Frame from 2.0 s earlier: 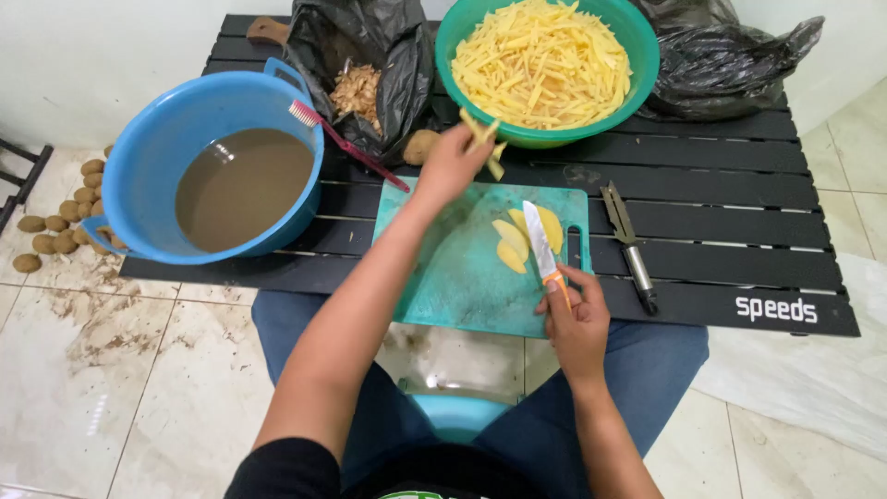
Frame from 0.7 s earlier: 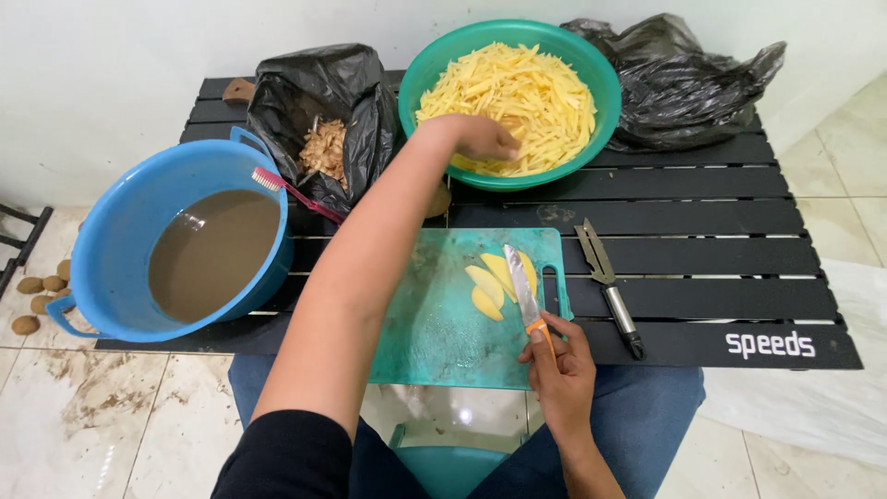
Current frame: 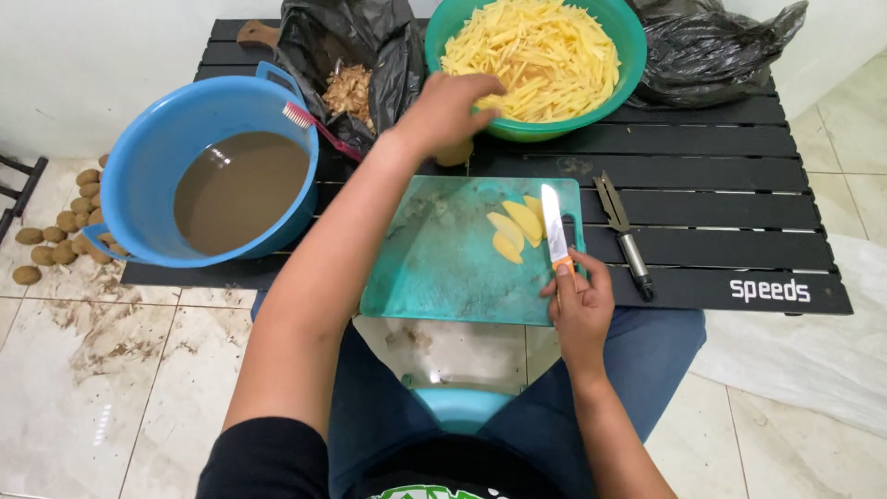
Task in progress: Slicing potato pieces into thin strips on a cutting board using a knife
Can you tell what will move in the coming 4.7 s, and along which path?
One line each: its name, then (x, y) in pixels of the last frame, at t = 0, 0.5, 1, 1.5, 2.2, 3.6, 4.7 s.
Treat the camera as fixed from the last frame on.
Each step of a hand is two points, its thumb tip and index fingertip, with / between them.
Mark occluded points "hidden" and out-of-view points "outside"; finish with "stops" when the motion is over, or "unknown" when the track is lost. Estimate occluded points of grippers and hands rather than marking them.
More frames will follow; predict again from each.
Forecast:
orange-handled knife: (559, 245) (559, 248) (525, 257) (497, 259) (496, 256) (493, 255) (512, 266)
small potato slice: (507, 249) (506, 249) (474, 242) stops
left hand: (501, 112)/(506, 89) (503, 259)/(505, 246) (470, 257)/(466, 240) (477, 262)/(475, 247) (482, 256)/(473, 242) (478, 259)/(475, 244) (474, 255)/(472, 246)
right hand: (564, 268)/(567, 255) (565, 267)/(570, 253) (529, 273)/(531, 255) (500, 275)/(498, 260) (506, 278)/(502, 263) (504, 273)/(499, 261) (521, 285)/(515, 262)

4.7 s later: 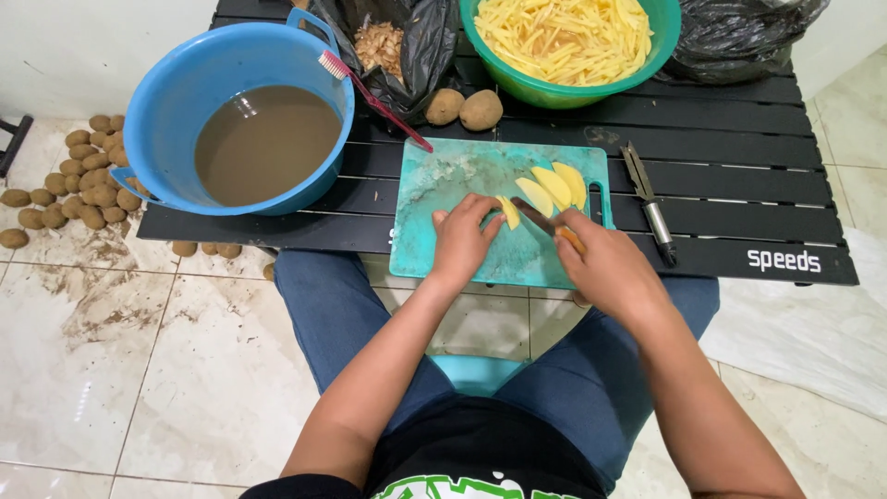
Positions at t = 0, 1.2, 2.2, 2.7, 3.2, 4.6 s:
orange-handled knife: (550, 227) (513, 219) (528, 253) (541, 272) (563, 259) (564, 263)
small potato slice: (509, 212) (503, 214) (514, 226) (518, 242) (518, 242) (513, 237)
left hand: (503, 220)/(501, 212) (495, 220)/(497, 208) (487, 229)/(515, 218) (475, 220)/(491, 198) (487, 219)/(491, 210) (497, 226)/(502, 224)
right hand: (560, 245)/(551, 224) (523, 255)/(519, 234) (530, 278)/(539, 274) (546, 295)/(552, 312) (572, 278)/(567, 295) (578, 279)/(568, 288)

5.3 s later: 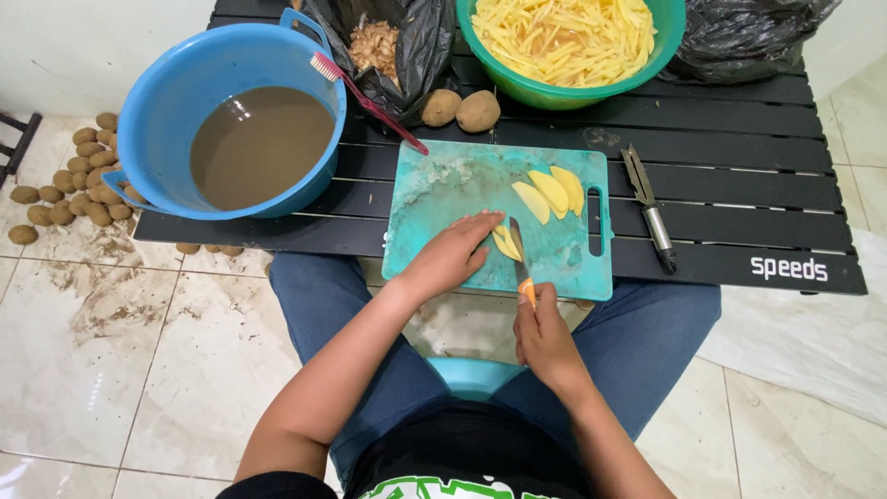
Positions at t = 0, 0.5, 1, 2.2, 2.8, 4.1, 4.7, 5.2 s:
orange-handled knife: (523, 272) (553, 277) (534, 291) (638, 174) (627, 214) (541, 235) (525, 208) (556, 250)
small potato slice: (506, 243) (514, 240) (506, 230) (537, 69) hidden hidden hidden hidden
pale potato slice: (531, 202) (531, 202) (531, 202) (531, 202) (535, 208) (508, 224) stops
left hand: (484, 252)/(503, 218) (505, 246)/(503, 235) (496, 234)/(495, 231) (549, 76)/(558, 56) (528, 218)/(530, 203) (499, 243)/(497, 225) (499, 234)/(499, 218) (499, 235)/(498, 219)
right hand: (524, 301)/(519, 299) (565, 298)/(554, 301) (548, 307)/(533, 311) (645, 190)/(640, 201) (640, 232)/(627, 235) (549, 258)/(549, 241) (539, 224)/(531, 225) (577, 269)/(563, 257)

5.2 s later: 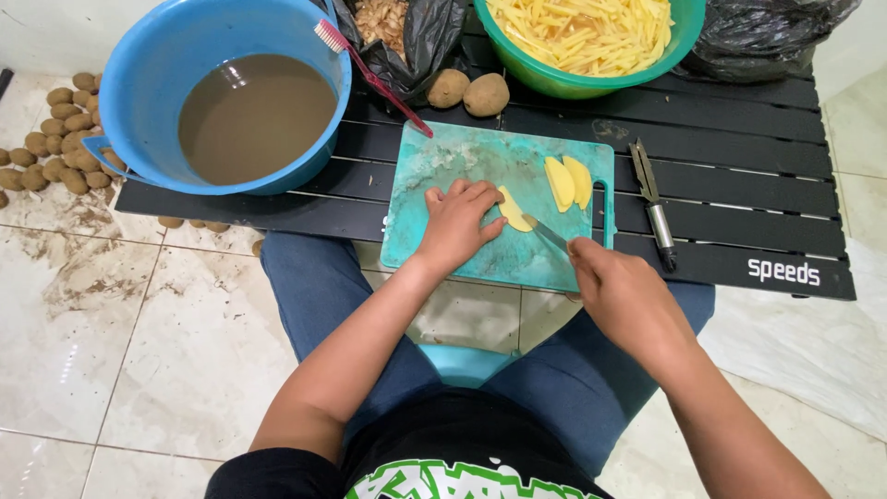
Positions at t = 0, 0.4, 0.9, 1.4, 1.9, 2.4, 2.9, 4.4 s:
orange-handled knife: (560, 243) (575, 239) (530, 207) (570, 261) (531, 203) (537, 218) (576, 266) (586, 265)
right hand: (581, 263)/(566, 250) (589, 257)/(582, 243) (549, 223)/(537, 217) (594, 286)/(585, 278) (546, 220)/(539, 215) (558, 237)/(543, 231) (598, 288)/(589, 276) (608, 278)/(597, 272)

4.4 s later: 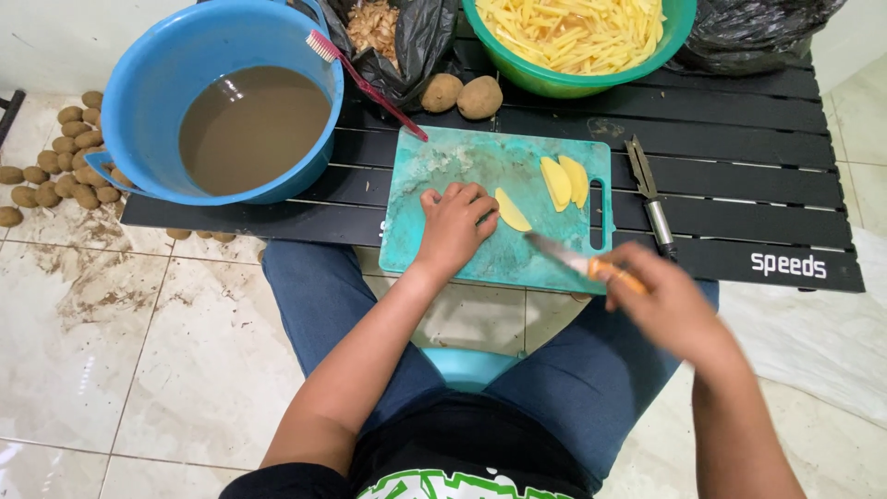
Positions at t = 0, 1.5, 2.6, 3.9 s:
orange-handled knife: (583, 265) (541, 226) (547, 222) (623, 201)
pale potato slice: (511, 211) (510, 67) hidden hidden
left hand: (496, 213)/(495, 214) (536, 41)/(535, 48) (553, 42)/(562, 27) (574, 131)/(587, 114)
right hand: (606, 277)/(595, 272) (563, 236)/(557, 224) (568, 234)/(554, 226) (634, 226)/(633, 213)

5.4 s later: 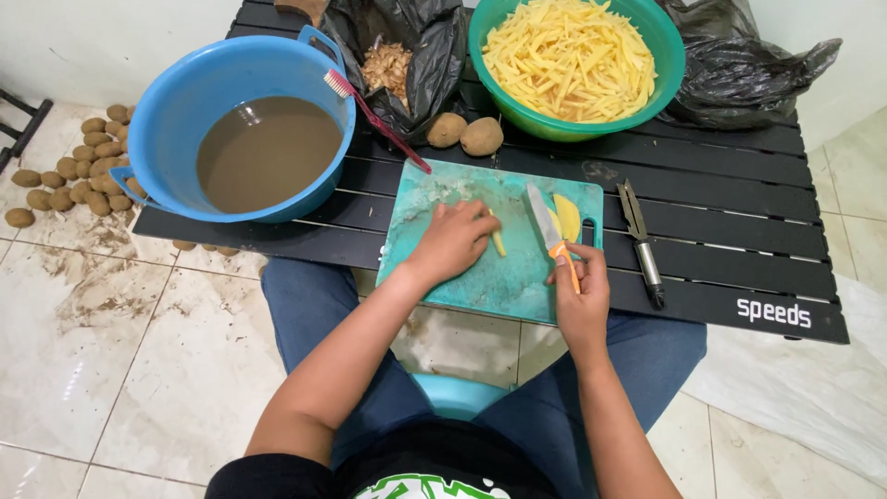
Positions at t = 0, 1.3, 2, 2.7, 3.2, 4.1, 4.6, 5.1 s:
orange-handled knife: (553, 240) (503, 228) (539, 287) (499, 229) (528, 281) (502, 240) (536, 294) (497, 234)
left hand: (486, 238)/(493, 234) (488, 253)/(484, 232) (486, 253)/(481, 235) stops
right hand: (561, 259)/(565, 245) (514, 245)/(509, 237) (554, 309)/(547, 286) (511, 245)/(507, 236) (543, 303)/(533, 286) (517, 259)/(512, 251) (547, 319)/(546, 308) (509, 252)/(504, 248)

